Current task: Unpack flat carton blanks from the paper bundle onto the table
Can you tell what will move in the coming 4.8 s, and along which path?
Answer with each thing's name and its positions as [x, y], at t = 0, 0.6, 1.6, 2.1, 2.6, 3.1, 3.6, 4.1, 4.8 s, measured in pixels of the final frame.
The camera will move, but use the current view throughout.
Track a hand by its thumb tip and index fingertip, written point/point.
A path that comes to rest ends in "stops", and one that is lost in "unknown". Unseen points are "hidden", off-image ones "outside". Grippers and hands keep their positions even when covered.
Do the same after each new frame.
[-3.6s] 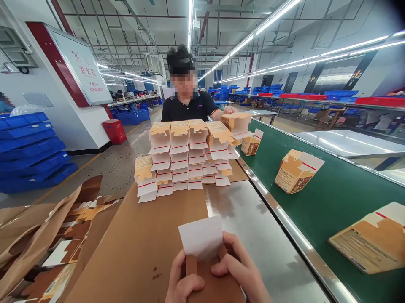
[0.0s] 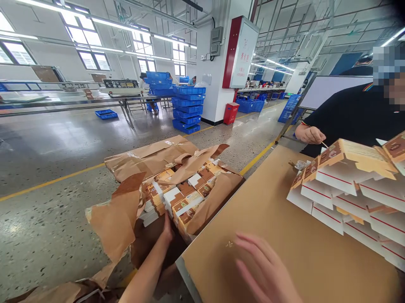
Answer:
thick stack of flat carton blanks: [187, 205] [180, 209] [120, 228] [207, 262] outside outside outside outside hidden
white paper band: [188, 207] [183, 209] [156, 214] [222, 241] [308, 276] [328, 256] [350, 267] outside hidden

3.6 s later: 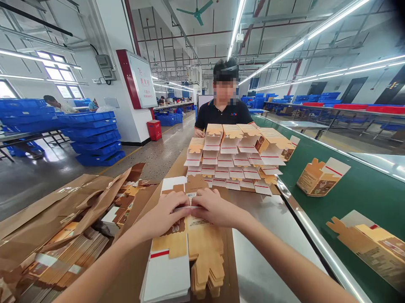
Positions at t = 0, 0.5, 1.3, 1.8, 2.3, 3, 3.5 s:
thick stack of flat carton blanks: [187, 234] [187, 234] [235, 235] [275, 251] [280, 249] stops
white paper band: [189, 209] [232, 222] [277, 216] [317, 258] hidden [152, 292] [131, 275]
white paper band: hidden hidden [185, 215] [185, 215] [185, 215] [190, 210] [146, 241]
left hand: [196, 209]/[187, 218] [142, 221]/[150, 195] [245, 267]/[238, 227] [284, 277]/[277, 244] unknown
right hand: [192, 211]/[202, 216] [252, 200]/[255, 214] [287, 208]/[293, 222] unknown

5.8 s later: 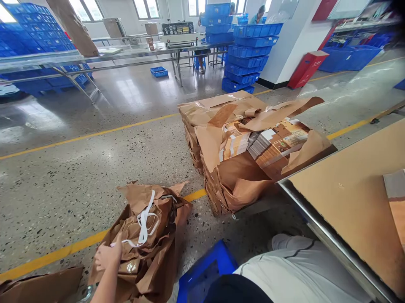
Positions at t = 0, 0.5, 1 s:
stack of flat carton blanks: [397, 202] outside outside
left hand: [120, 233]/[107, 235] [380, 194]/[355, 184] outside

